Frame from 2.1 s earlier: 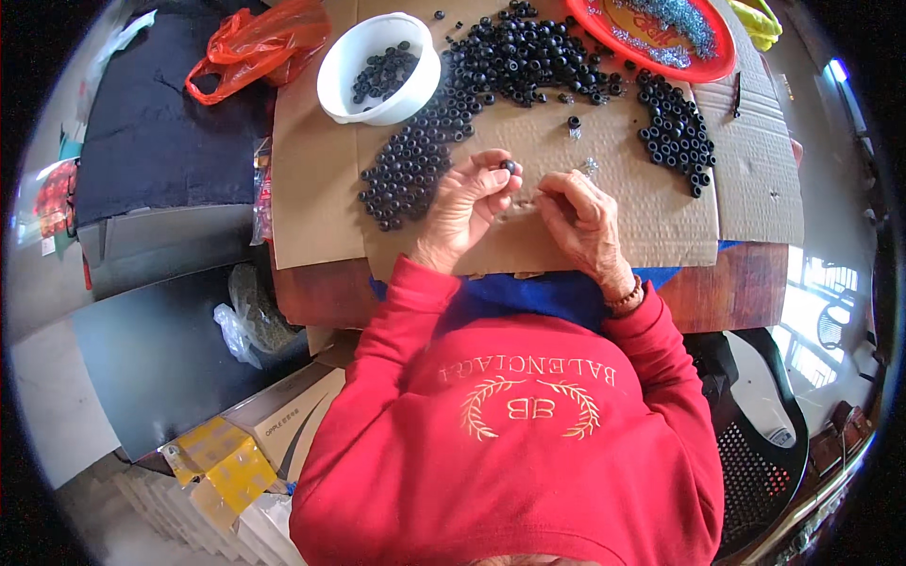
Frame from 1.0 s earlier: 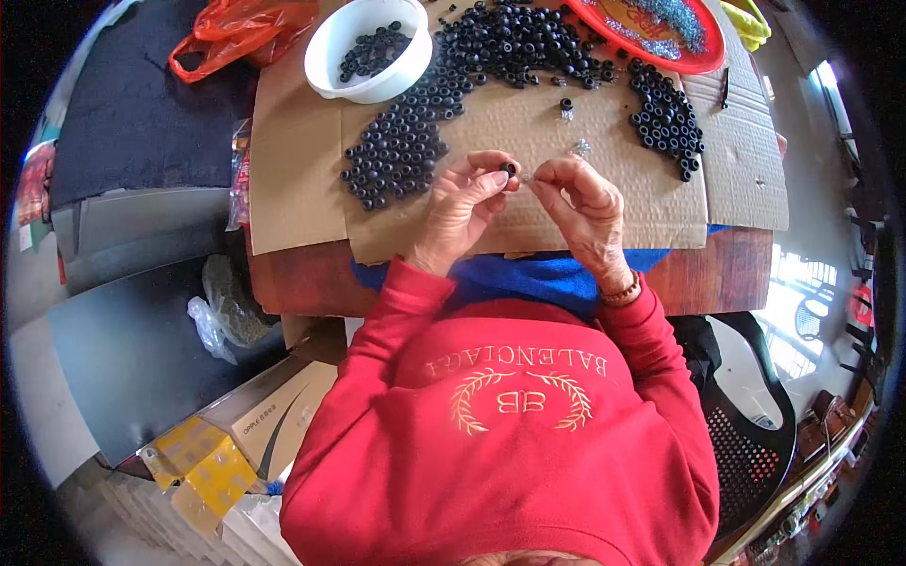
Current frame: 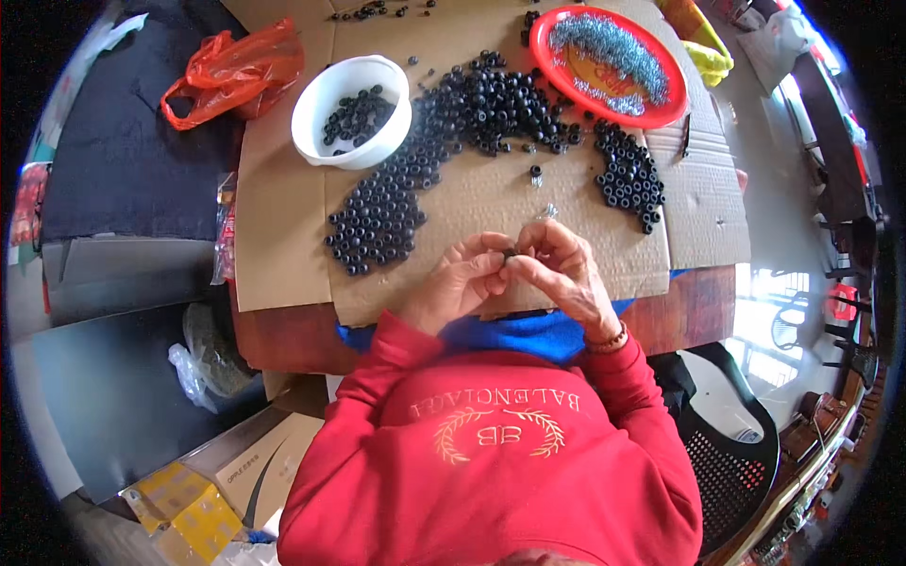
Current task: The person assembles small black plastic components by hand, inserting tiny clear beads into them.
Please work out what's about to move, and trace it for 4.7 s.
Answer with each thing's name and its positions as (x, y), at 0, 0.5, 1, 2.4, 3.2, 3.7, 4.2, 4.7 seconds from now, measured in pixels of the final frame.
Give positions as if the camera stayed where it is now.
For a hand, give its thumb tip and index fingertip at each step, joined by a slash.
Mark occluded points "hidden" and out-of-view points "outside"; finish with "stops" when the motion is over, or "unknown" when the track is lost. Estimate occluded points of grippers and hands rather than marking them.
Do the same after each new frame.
round black plastic shell: (510, 253) (516, 252) (516, 254) (504, 251) (515, 269) stops
small black plastic plunger: hidden hidden hidden (547, 252) (532, 275) (532, 278) (531, 277) hidden
left hand: (491, 254)/(503, 241) (497, 249)/(512, 234) (498, 255)/(513, 238) (489, 250)/(499, 234) (498, 265)/(510, 251) (503, 271)/(512, 255) unknown
right hand: (518, 257)/(524, 253) (514, 154)/(514, 146) (516, 201)/(511, 193) (551, 260)/(553, 251) (540, 281)/(548, 271) (538, 282)/(545, 274) (538, 281)/(543, 274) (533, 282)/(537, 274)

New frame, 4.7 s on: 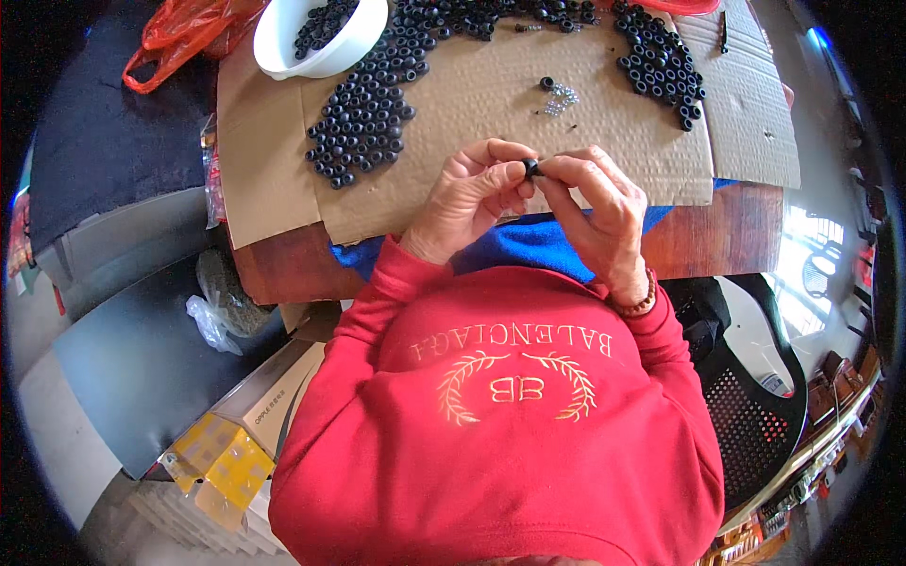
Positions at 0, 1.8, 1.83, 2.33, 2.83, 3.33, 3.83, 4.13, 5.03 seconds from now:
round black plastic shell: hidden hidden hidden (471, 98) (488, 132) (499, 146) (495, 138) (495, 142) (502, 141)
left hand: (509, 165)/(523, 153) (340, 93)/(347, 88) (325, 75)/(328, 72) (322, 30)/(297, 22) (465, 136)/(474, 124) (476, 147)/(486, 129) (479, 144)/(486, 124) (481, 144)/(490, 127) (484, 147)/(494, 128)
right hand: (547, 179)/(550, 169) (428, 80)/(421, 69) (434, 81)/(426, 70) (476, 104)/(472, 96) (496, 145)/(497, 130) (501, 163)/(508, 137) (582, 131)/(583, 117) (549, 121)/(553, 101) (531, 159)/(530, 146)

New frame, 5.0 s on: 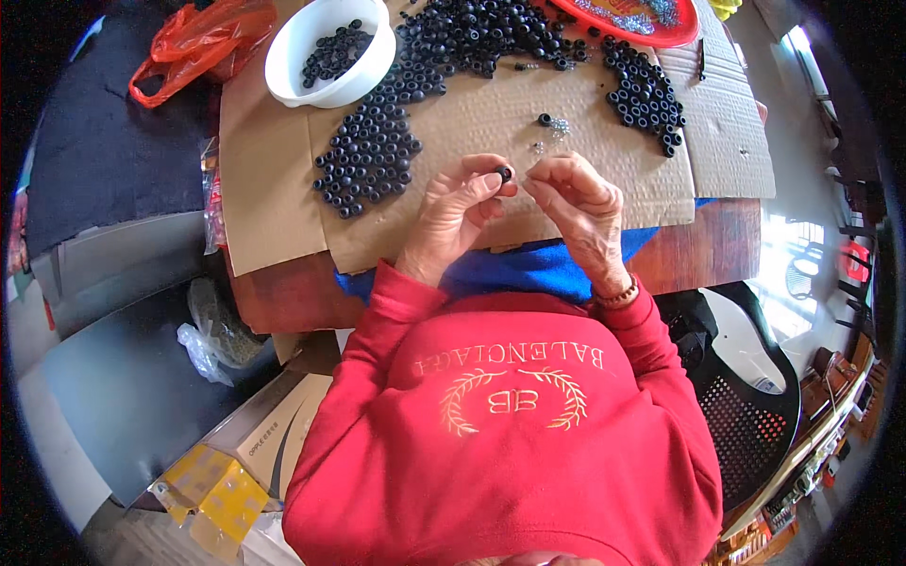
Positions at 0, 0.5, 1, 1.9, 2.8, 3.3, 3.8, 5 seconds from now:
round black plastic shell: (504, 174) (517, 192) (518, 201) (535, 198) (539, 202) (541, 203) (542, 203) (515, 192)
small black plastic plunger: hidden hidden hidden hidden hidden hidden (492, 103) (558, 189)
left hand: (488, 180)/(497, 162) (498, 190)/(506, 177) (501, 196)/(513, 187) (522, 196)/(532, 187) (527, 202)/(535, 195) (529, 203)/(537, 194) (529, 201)/(538, 193) (501, 187)/(511, 176)
right hand: (531, 190)/(531, 178) (525, 209)/(535, 207) (535, 206)/(541, 198) (516, 140)/(485, 115) (509, 134)/(482, 119) (490, 93)/(484, 79) (500, 111)/(496, 100) (560, 194)/(553, 183)

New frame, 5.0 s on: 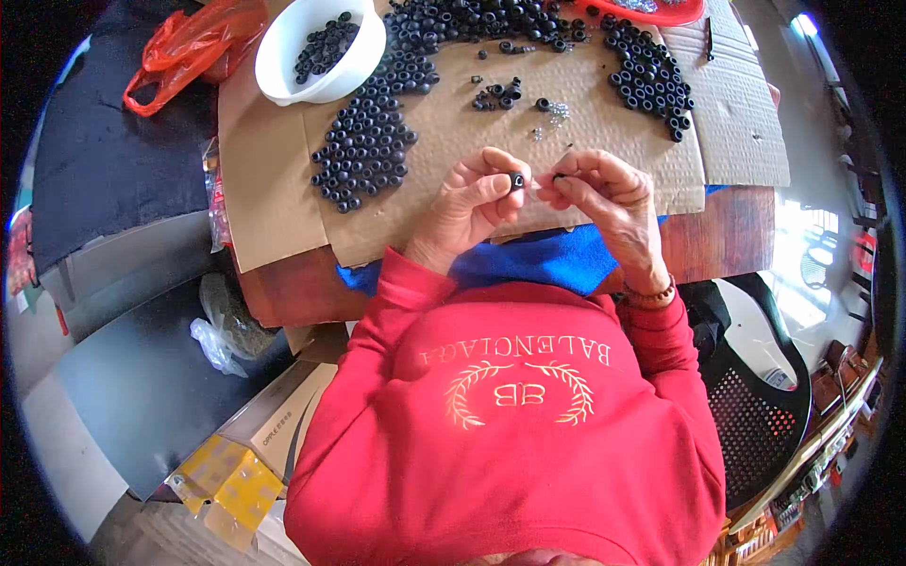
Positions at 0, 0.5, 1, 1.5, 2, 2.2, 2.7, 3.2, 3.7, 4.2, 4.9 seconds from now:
round black plastic shell: (515, 181) (524, 183) (532, 193) (534, 198) (529, 238) (535, 237) (521, 216) hidden hidden hidden hidden
small black plastic plunger: (559, 177) (549, 183) (547, 196) (544, 202) hidden hidden hidden hidden hidden hidden hidden
left hand: (500, 176)/(510, 164) (503, 181)/(513, 168) (514, 189)/(521, 176) (515, 192)/(524, 180) (518, 231)/(528, 200) (524, 232)/(530, 232) (509, 214)/(521, 227) (329, 79)/(338, 73) (492, 136)/(484, 116) (520, 114)/(510, 90) (457, 110)/(452, 88)
right hand: (562, 182)/(555, 171) (554, 198)/(555, 179) (557, 204)/(563, 193) (552, 208)/(555, 198) (540, 265)/(518, 226) (542, 260)/(528, 231) (518, 237)/(527, 220) (549, 181)/(550, 169) (545, 149)/(547, 131) (541, 149)/(540, 135) unknown

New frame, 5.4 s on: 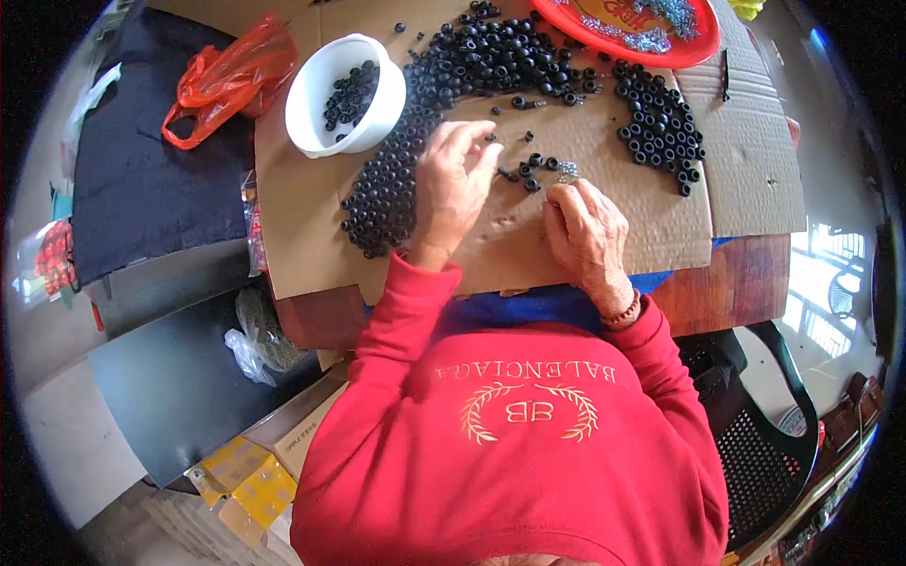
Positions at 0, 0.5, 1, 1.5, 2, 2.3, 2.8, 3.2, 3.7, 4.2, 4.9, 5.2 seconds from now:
round black plastic shell: hidden hidden (488, 189) (490, 209) (508, 218) (518, 226) (534, 302) (518, 251) (533, 252) (523, 251) (526, 246) (531, 255)
small black plastic plunger: hidden hidden (494, 153) (494, 153) (494, 153) (494, 153) (494, 153) (494, 153) (514, 183) (537, 221) (549, 253) (543, 267)
tiny silvery spring: hidden hidden hidden hidden (545, 234) (525, 229) hidden hidden hidden hidden hidden hidden
left hand: (496, 152)/(494, 130) (529, 162)/(531, 142) (474, 200)/(484, 170) (476, 218)/(489, 192) (492, 228)/(502, 201) (501, 231)/(510, 211) (521, 298)/(532, 288) (499, 253)/(524, 234) (516, 254)/(535, 238) (508, 249)/(525, 233) (506, 244)/(522, 228) (508, 253)/(525, 237)
right hand: (552, 204)/(555, 200) (553, 204)/(556, 201) (562, 198)/(561, 194) (566, 193)/(567, 191) (548, 225)/(549, 218) (534, 237)/(536, 231) (530, 315)/(548, 300) (548, 194)/(553, 188) (507, 150)/(508, 140) (551, 224)/(548, 212) (556, 262)/(561, 247) (555, 267)/(558, 258)

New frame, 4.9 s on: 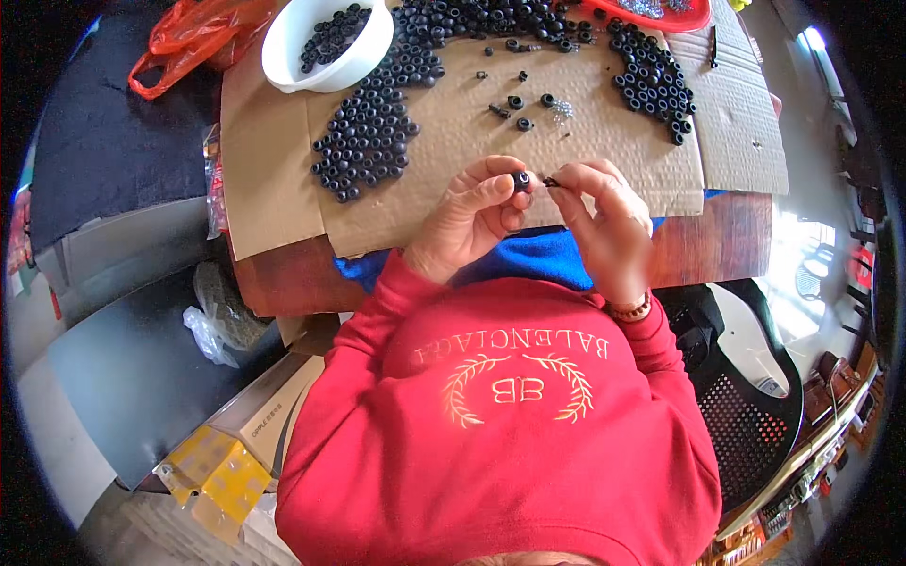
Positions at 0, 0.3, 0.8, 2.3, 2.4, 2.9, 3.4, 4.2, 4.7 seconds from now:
round black plastic shell: (521, 181) (527, 189) (531, 196) (522, 219) (522, 216) (506, 148) hidden hidden hidden
left hand: (499, 178)/(516, 163) (503, 186)/(521, 170) (507, 189)/(524, 176) (509, 215)/(520, 225) (508, 212)/(517, 224) (471, 164)/(517, 189) (488, 181)/(523, 186) (491, 197)/(503, 188) (481, 143)/(476, 124)
right hand: (554, 197)/(562, 178) (555, 200)/(562, 186) (550, 204)/(556, 191) (522, 238)/(533, 219) (519, 232)/(532, 216) (504, 162)/(498, 150) (460, 16)/(461, 6) (554, 107)/(557, 93) (577, 110)/(575, 98)

